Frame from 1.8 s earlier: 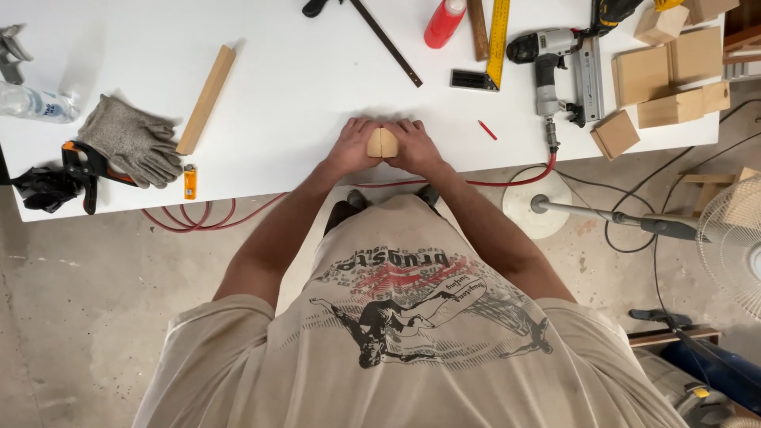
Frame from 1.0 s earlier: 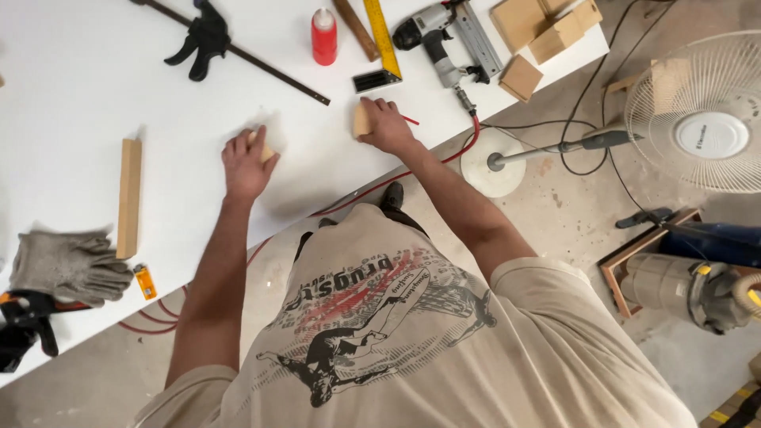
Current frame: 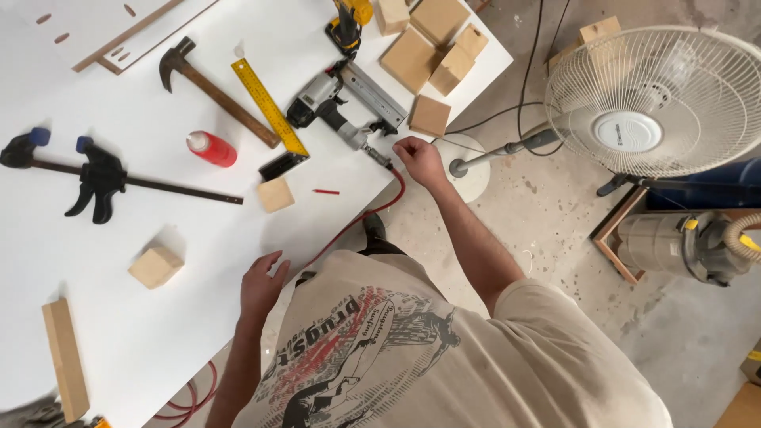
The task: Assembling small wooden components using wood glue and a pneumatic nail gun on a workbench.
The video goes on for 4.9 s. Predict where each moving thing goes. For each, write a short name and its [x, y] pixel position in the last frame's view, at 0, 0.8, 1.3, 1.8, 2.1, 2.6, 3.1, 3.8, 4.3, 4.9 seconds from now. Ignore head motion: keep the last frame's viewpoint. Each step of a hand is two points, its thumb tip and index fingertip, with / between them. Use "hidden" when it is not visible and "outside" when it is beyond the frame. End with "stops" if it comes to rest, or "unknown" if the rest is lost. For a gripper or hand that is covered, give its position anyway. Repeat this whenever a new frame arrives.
stack of MDF squares: hidden outside outside outside [350, 103] [163, 291] [94, 358] [153, 297] [116, 314] [163, 286]
pair of small MDF squares: hidden hidden hidden hidden hidden hidden hidden [66, 237] [55, 248] [55, 248]
left hand: [290, 262]/[281, 253] [308, 240]/[291, 240] [309, 239]/[292, 238] [305, 247]/[289, 246] [303, 205]/[287, 202] [200, 282]/[172, 266] [134, 324]/[125, 306] [46, 237]/[42, 246] [156, 286]/[156, 262] [197, 278]/[170, 270]
right hand: [395, 148]/[395, 146] outside outside outside [374, 112]/[337, 118] [213, 254]/[206, 237] [165, 297]/[175, 278] [216, 253]/[230, 247] [184, 250]/[190, 249] [221, 223]/[215, 223]

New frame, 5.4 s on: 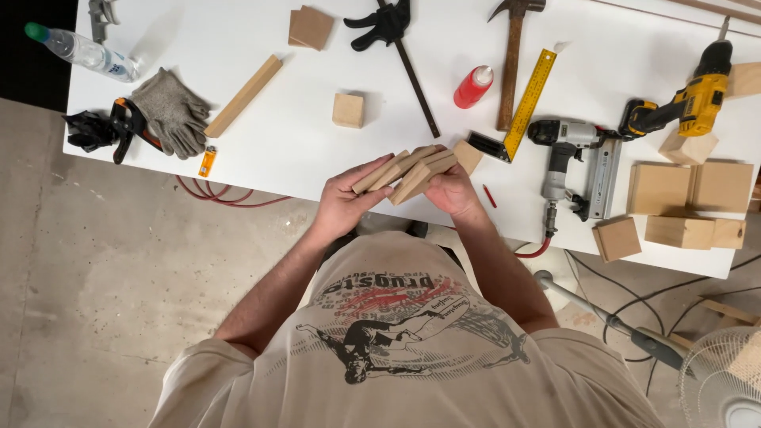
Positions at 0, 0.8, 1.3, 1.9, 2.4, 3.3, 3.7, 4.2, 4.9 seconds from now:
stack of MDF squares: [404, 172] [336, 161] [282, 146] [283, 137] [322, 158] [372, 169] [353, 159] [348, 166] [297, 84]
brown MDF square: hidden hidden [280, 164] [335, 160] [251, 156] stops
left hand: [392, 193]/[385, 160] [311, 181]/[298, 141] [269, 157]/[254, 135] [269, 146]/[254, 123] [297, 158]/[296, 139] [296, 143]/[295, 138] [313, 151]/[317, 136] [315, 156]/[333, 147] [283, 81]/[280, 80]
right hand: [426, 179]/[430, 151] [373, 158]/[380, 147] [381, 144]/[368, 149] [393, 156]/[397, 159] [332, 151]/[328, 145] [382, 157]/[380, 154] [402, 155]/[398, 157] [375, 147]/[378, 138] [385, 190]/[392, 187]

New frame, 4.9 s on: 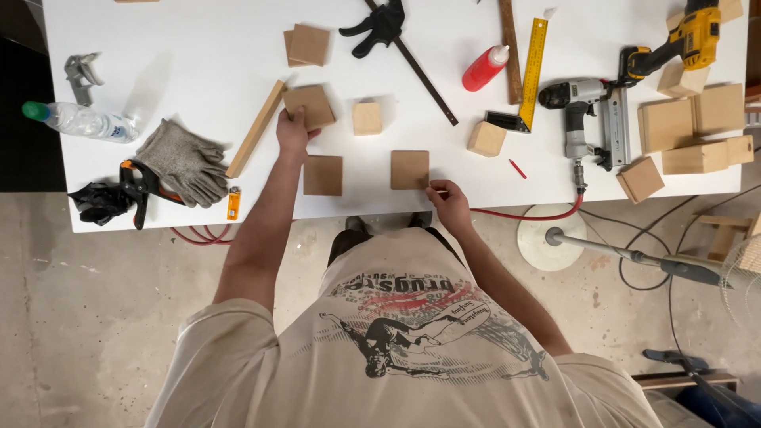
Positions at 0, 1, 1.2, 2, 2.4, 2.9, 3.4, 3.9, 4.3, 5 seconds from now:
pale wooden block: [485, 139] [485, 139] [485, 139] [485, 139] [485, 139] [485, 139] [486, 142] [438, 186] [412, 197] [417, 197]
brown MDF square: [410, 169] [437, 152] [451, 149] [411, 177] [418, 179] [434, 168] [422, 159] [410, 160] stops
left hand: [299, 106]/[291, 107] [402, 154]/[388, 145] [390, 156]/[386, 157] [400, 184]/[391, 168] [404, 181]/[392, 175] [418, 192]/[402, 158] [415, 181]/[397, 148] [394, 185]/[396, 161] [413, 219]/[407, 177] [260, 137]/[249, 132]
right hand: [428, 189]/[433, 185] [420, 195]/[434, 149] [443, 171]/[450, 151] [425, 181]/[425, 175] [422, 176]/[429, 175] [451, 169]/[454, 162] [494, 161]/[504, 131] [447, 202]/[449, 169] [417, 213]/[416, 180] [428, 221]/[439, 175]

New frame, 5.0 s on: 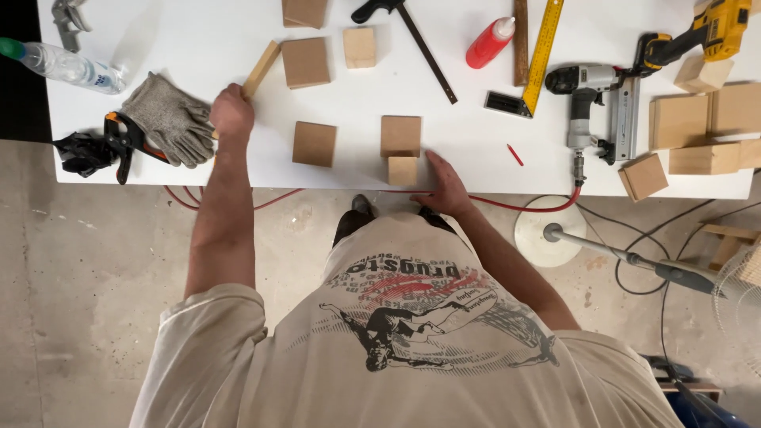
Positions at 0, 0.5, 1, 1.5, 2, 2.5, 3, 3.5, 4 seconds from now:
long wooden strip: [246, 90] [397, 142] [398, 146] [398, 157] stops
short red pencil: [515, 155] [515, 155] [515, 155] [515, 155] [515, 155] [502, 144] [411, 137] [413, 141] [444, 121]
left hand: [249, 99]/[238, 93] [389, 148]/[390, 145] [404, 186]/[406, 140] [405, 186]/[400, 148] [398, 192]/[400, 151] [396, 192]/[401, 150] [398, 178]/[406, 152] [397, 169]/[412, 152] [399, 190]/[402, 151]
right hand: [413, 200]/[427, 153] [432, 174]/[434, 154] [425, 156]/[414, 143] [425, 163]/[414, 156] [418, 162]/[411, 153] [500, 152]/[507, 147] [406, 140]/[397, 136] [411, 145]/[406, 148] [436, 130]/[434, 126]

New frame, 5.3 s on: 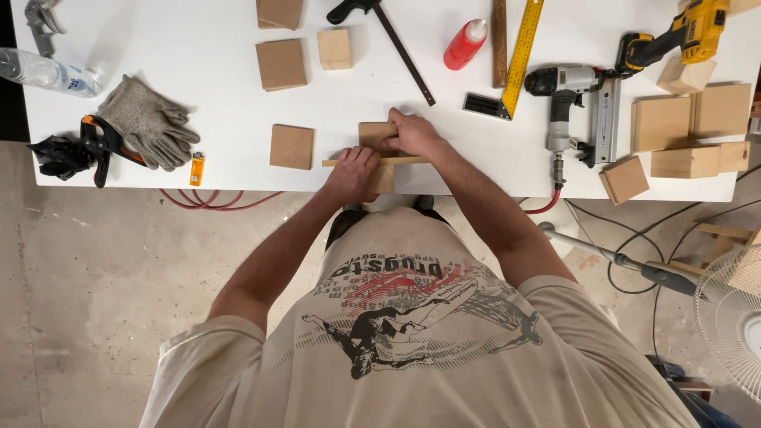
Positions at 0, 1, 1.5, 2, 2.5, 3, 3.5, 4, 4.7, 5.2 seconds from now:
pale wooden block: [380, 178] [379, 177] [378, 176] [380, 178] [379, 178] [376, 177] [221, 90] [224, 77] stops
long wooden strip: [377, 160] [376, 159] [375, 158] [376, 160] [376, 160] [370, 160] [202, 84] [207, 77] stops
short red pencil: hidden hidden [393, 139] [386, 140] [412, 136] [436, 131] [480, 156] stops
left hand: [371, 194]/[377, 157] [378, 201]/[384, 154] [375, 199]/[381, 155] [376, 200]/[384, 153] [375, 200]/[384, 154] [368, 196]/[367, 155] [244, 98]/[191, 89] [243, 84]/[194, 69] [360, 163]/[363, 115] [379, 164]/[372, 121]
right hand: [384, 144]/[391, 126] [386, 145]/[388, 124] [388, 124]/[386, 129] [379, 142]/[373, 140] [387, 148]/[381, 149] [438, 134]/[441, 130] [478, 157]/[482, 152] [360, 171]/[395, 137] [395, 170]/[406, 133] [402, 164]/[406, 117]

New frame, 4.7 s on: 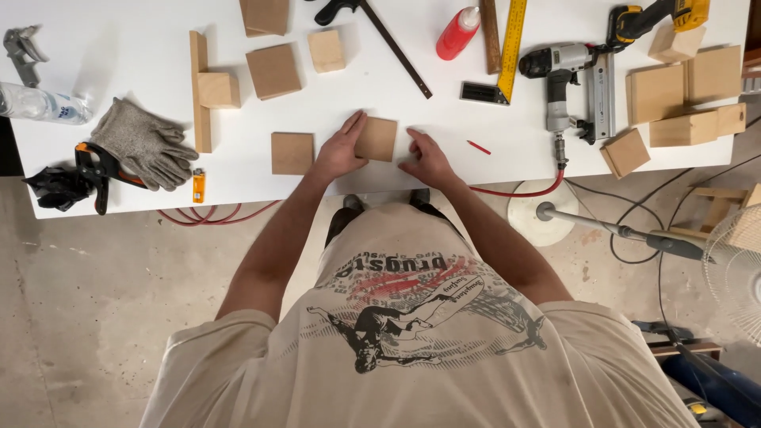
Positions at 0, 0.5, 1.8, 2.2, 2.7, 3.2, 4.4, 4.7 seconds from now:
pale wooden block: [326, 51] [326, 51] [378, 98] [368, 122] [408, 134] [435, 158] [365, 233] [364, 227]
red glue bottle: [458, 34] [458, 34] [458, 34] [458, 34] [464, 36] [471, 60] [476, 239] [481, 232]
left hand: [366, 165]/[365, 116] [384, 164]/[373, 122] [362, 90]/[375, 76] [340, 110]/[359, 82] [416, 149]/[374, 108] [433, 174]/[416, 148] [342, 198]/[383, 196] [341, 204]/[378, 198]
right hand: [400, 168]/[408, 130] [408, 162]/[408, 114] [396, 145]/[420, 97] [414, 158]/[410, 152] [444, 56]/[466, 21] [465, 88]/[482, 67] [443, 243]/[494, 207] [456, 239]/[500, 201]

